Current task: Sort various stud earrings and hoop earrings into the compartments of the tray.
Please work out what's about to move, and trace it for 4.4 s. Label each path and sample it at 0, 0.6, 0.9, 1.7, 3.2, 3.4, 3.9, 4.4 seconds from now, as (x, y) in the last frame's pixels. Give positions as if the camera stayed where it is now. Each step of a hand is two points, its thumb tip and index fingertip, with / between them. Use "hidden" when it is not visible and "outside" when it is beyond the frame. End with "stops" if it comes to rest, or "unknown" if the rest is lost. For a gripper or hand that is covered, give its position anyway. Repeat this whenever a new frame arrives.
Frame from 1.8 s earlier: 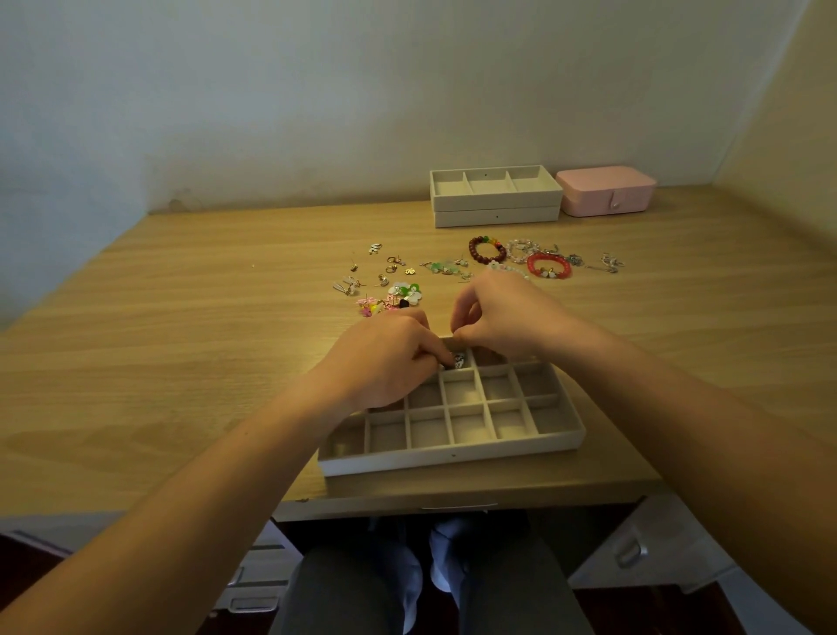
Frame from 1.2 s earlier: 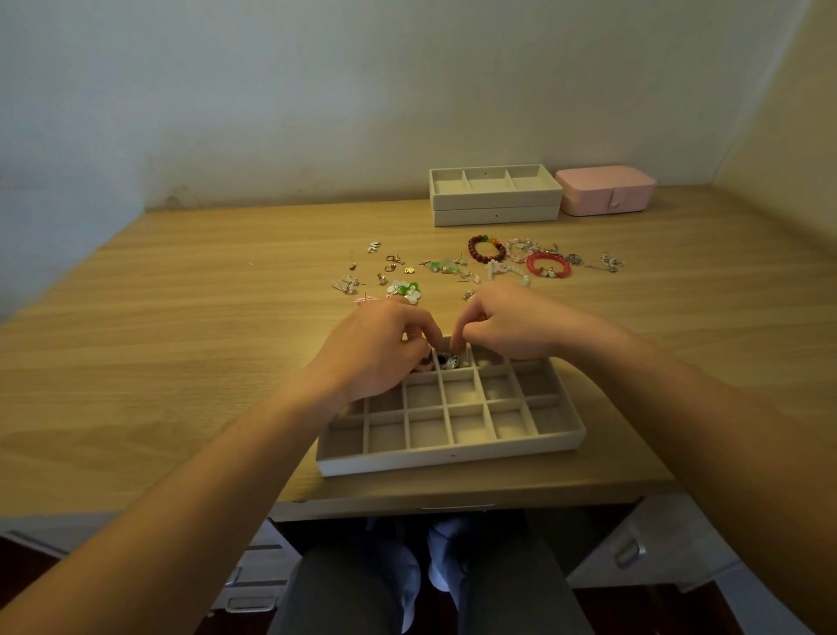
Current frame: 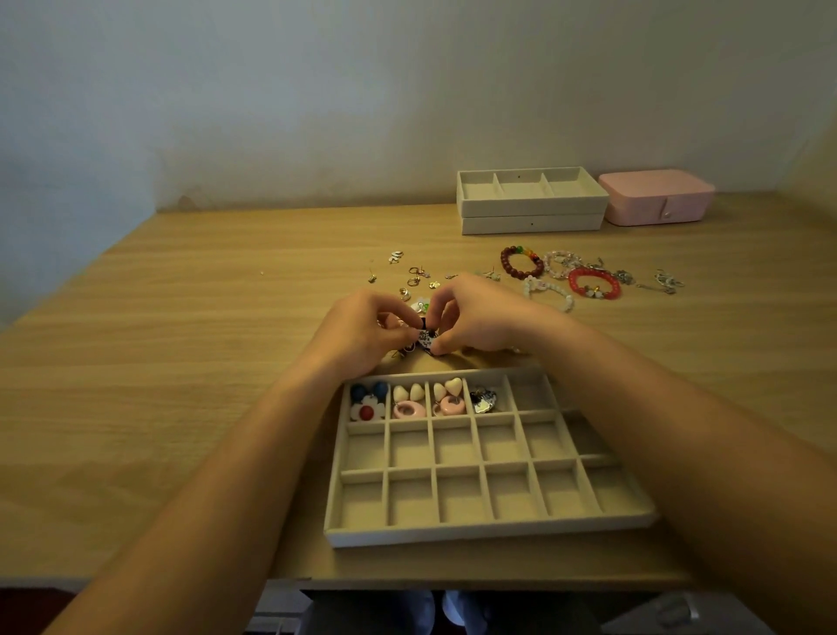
blue-and-white fan earring with black tassel: (425, 340) (437, 282) (460, 278) (493, 284) (485, 299) (483, 300) (496, 315) (507, 328)
left hand: (420, 330)/(427, 324) (436, 295)/(452, 277) (443, 283)/(470, 283) (457, 285)/(464, 294) (481, 317)/(495, 311) (495, 313)/(497, 311) (492, 311)/(482, 308) (468, 287)/(478, 278)
right hand: (426, 348)/(426, 330) (449, 287)/(437, 275) (465, 267)/(445, 264) (504, 293)/(485, 277) (491, 296)/(480, 282) (490, 298)/(484, 289) (503, 312)/(488, 299) (504, 322)/(491, 309)

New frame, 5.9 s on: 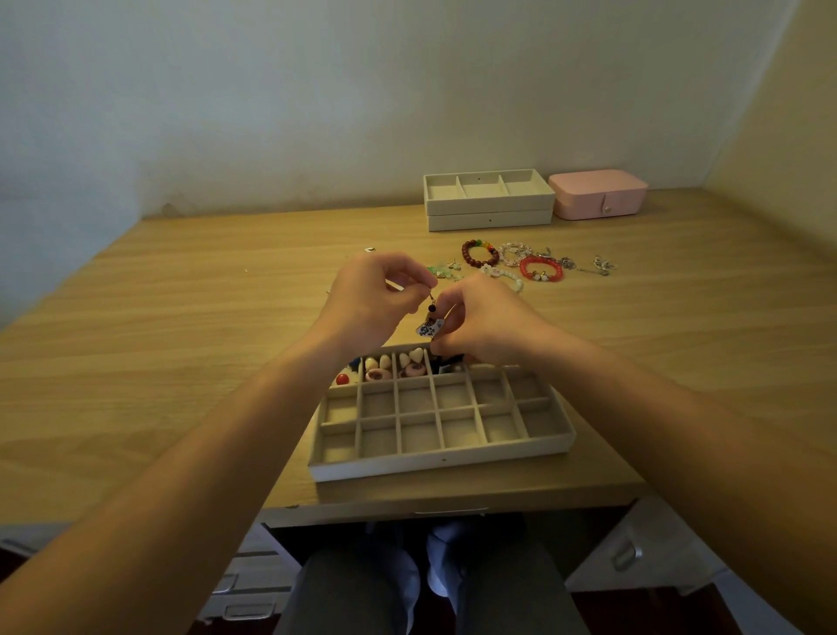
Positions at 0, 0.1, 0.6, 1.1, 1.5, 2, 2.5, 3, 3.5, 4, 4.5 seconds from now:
blue-and-white fan earring with black tassel: (430, 327) (431, 330) (441, 343) (443, 361) (439, 363) (447, 364) (446, 364) (446, 366) (384, 359) stops
left hand: (423, 287)/(434, 284) (425, 290)/(435, 286) (428, 304)/(437, 302) (430, 332)/(432, 317) (434, 340)/(435, 324) (440, 350)/(448, 337) (435, 338)/(435, 324) (424, 345)/(447, 355) (395, 329)/(407, 327) (358, 307)/(366, 311) (371, 267)/(379, 266)
right hand: (429, 349)/(427, 323) (428, 353)/(427, 322) (446, 331)/(439, 335) (444, 349)/(446, 348) (442, 358)/(443, 354) (457, 336)/(446, 340) (462, 329)/(444, 344) (456, 340)/(441, 360) (457, 320)/(447, 327) (414, 313)/(411, 318) (386, 306)/(383, 302)

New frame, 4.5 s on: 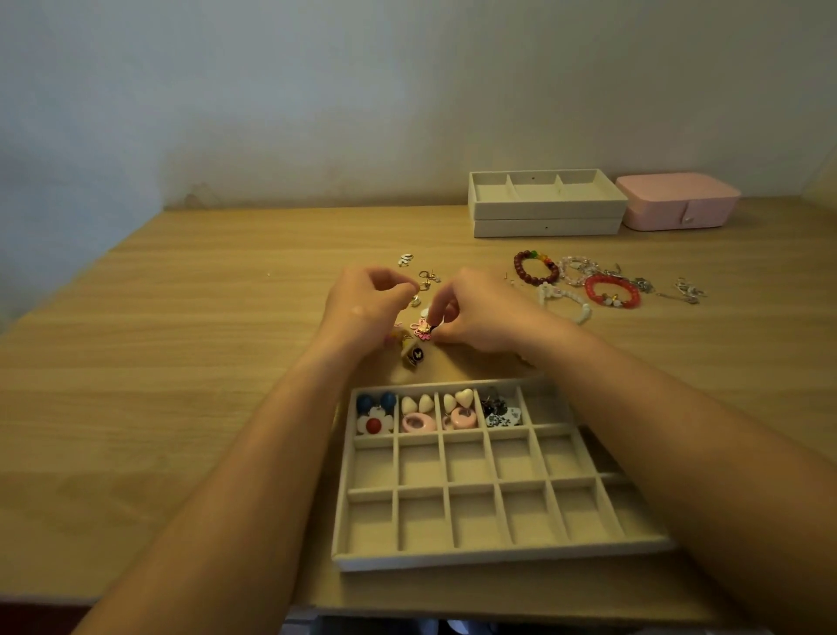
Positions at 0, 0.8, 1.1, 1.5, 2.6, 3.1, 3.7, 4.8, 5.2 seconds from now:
cream compartment tray: (494, 469) (493, 467) (435, 463) (408, 460) stops
black stud earring: (430, 325) (483, 306) (466, 321) (458, 311) (474, 385) (456, 397) (458, 404) stops
left hand: (412, 282)/(421, 282) (480, 385)/(492, 381) (432, 381)/(448, 380) (415, 316)/(415, 317) (428, 375)/(431, 376) (360, 329)/(379, 336) (389, 367)/(397, 364) (396, 378)/(401, 379) (421, 320)/(424, 317)
right hand: (426, 329)/(423, 323) (483, 306)/(464, 299) (468, 323)/(466, 316) (464, 311)/(457, 306) (470, 379)/(470, 383) (452, 382)/(445, 386) (459, 368)/(455, 380) (448, 388)/(447, 388) (439, 305)/(436, 308)

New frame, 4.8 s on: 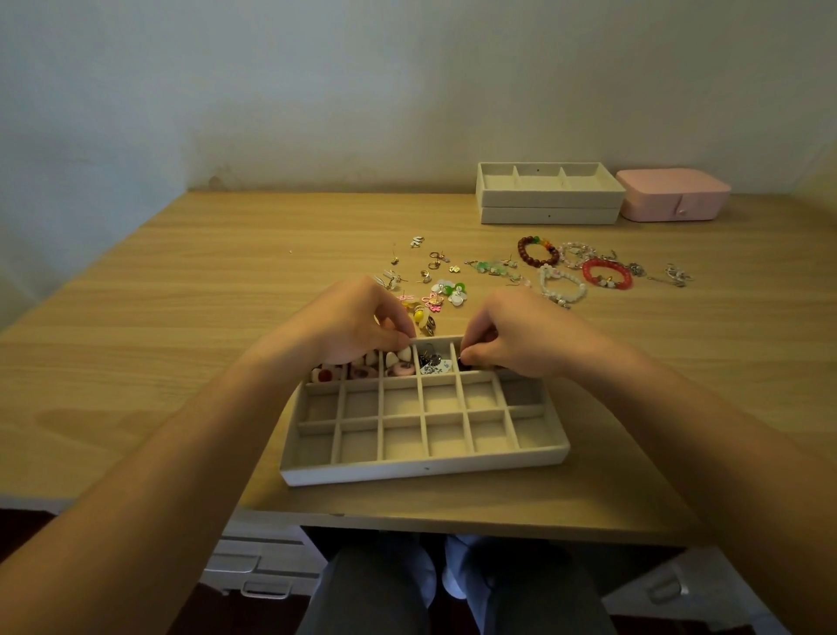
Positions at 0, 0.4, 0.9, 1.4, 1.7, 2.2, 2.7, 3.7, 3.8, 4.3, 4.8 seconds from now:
black stud earring: hidden hidden hidden (460, 271) (472, 274) (467, 289) (464, 301) (479, 358) stops
left hand: (411, 341)/(416, 341) (433, 293)/(435, 290) (448, 281)/(448, 281) (455, 270)/(462, 277) (464, 274)/(462, 275) (462, 287)/(475, 277) (459, 302)/(452, 282) (465, 340)/(470, 344) (463, 338)/(470, 343) (455, 334)/(469, 341) (455, 333)/(472, 348)
right hand: (457, 350)/(456, 351) (450, 279)/(447, 282) (448, 268)/(443, 270) (463, 274)/(456, 269) (476, 277)/(470, 273) (470, 288)/(472, 281) (466, 297)/(461, 295) (474, 342)/(467, 347) (472, 343)/(466, 349) (486, 327)/(467, 340) (486, 337)/(463, 354)

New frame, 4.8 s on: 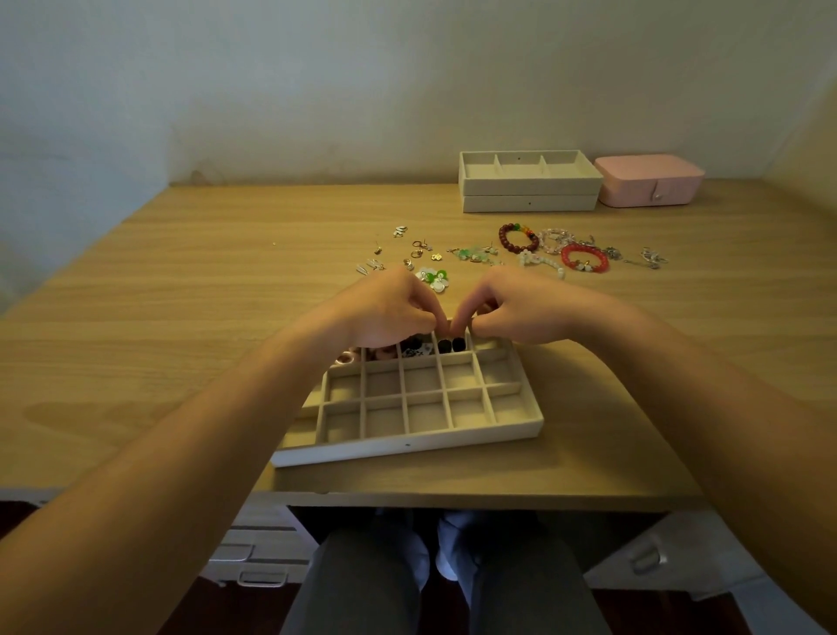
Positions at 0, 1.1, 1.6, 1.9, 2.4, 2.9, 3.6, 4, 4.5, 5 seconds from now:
black and gold patterned stud earring: (410, 312) (410, 312) (410, 312) (410, 312) (413, 312) (405, 301) (411, 270) (407, 265) (413, 267) (414, 261)
left hand: (435, 318)/(452, 332) (434, 323)/(451, 328) (404, 317)/(413, 323) (396, 292)/(401, 294) (408, 319)/(417, 297) (404, 309)/(414, 291) (413, 275)/(408, 261) (402, 268)/(407, 266) (405, 272)/(411, 271) (407, 260)/(411, 258)
right hand: (465, 320)/(443, 337) (456, 322)/(444, 328) (449, 309)/(441, 318) (438, 286)/(433, 294) (416, 309)/(407, 299) (409, 300)/(406, 301) (402, 278)/(408, 277) (405, 275)/(414, 261) (408, 280)/(416, 265) (419, 261)/(409, 251)

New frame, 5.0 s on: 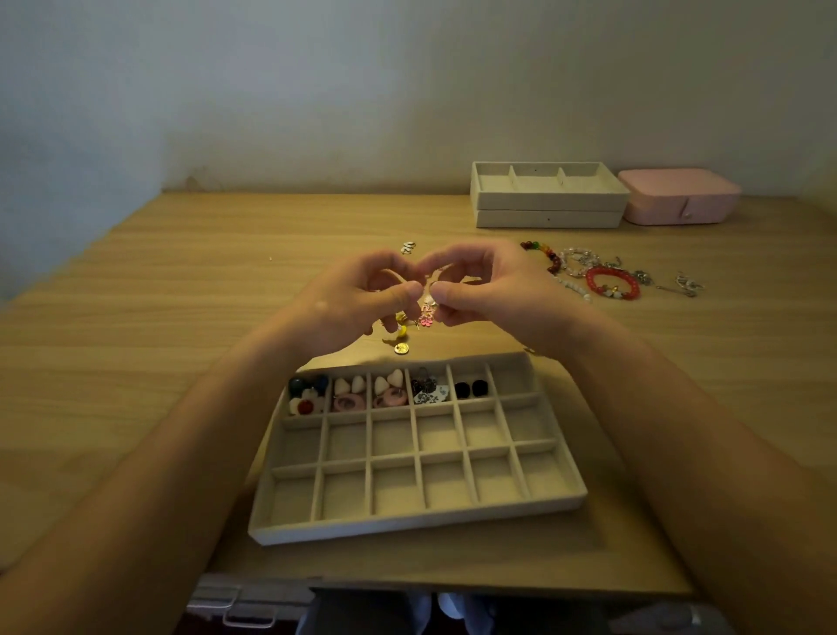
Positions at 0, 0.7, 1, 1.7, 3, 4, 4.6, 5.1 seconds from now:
cream compartment tray: (415, 441) (398, 445) (383, 447) stops
black and gold patterned stud earring: (428, 289) (513, 366) (486, 387) (478, 394) stops
black and gold patterned stud earring: hidden hidden hidden hidden (444, 311) (457, 292) (475, 293) (483, 314)
left hand: (419, 288)/(423, 285) (448, 354)/(465, 357) (435, 357)/(452, 360) (440, 356)/(451, 358) (399, 327)/(406, 334) (457, 288)/(468, 301) (469, 303)/(478, 305) (476, 322)/(481, 314)
right hand: (433, 290)/(422, 277) (506, 362)/(502, 358) (479, 383)/(476, 375) (483, 366)/(472, 377) (445, 308)/(436, 312) (462, 290)/(457, 281) (488, 291)/(473, 287) (485, 308)/(480, 307)

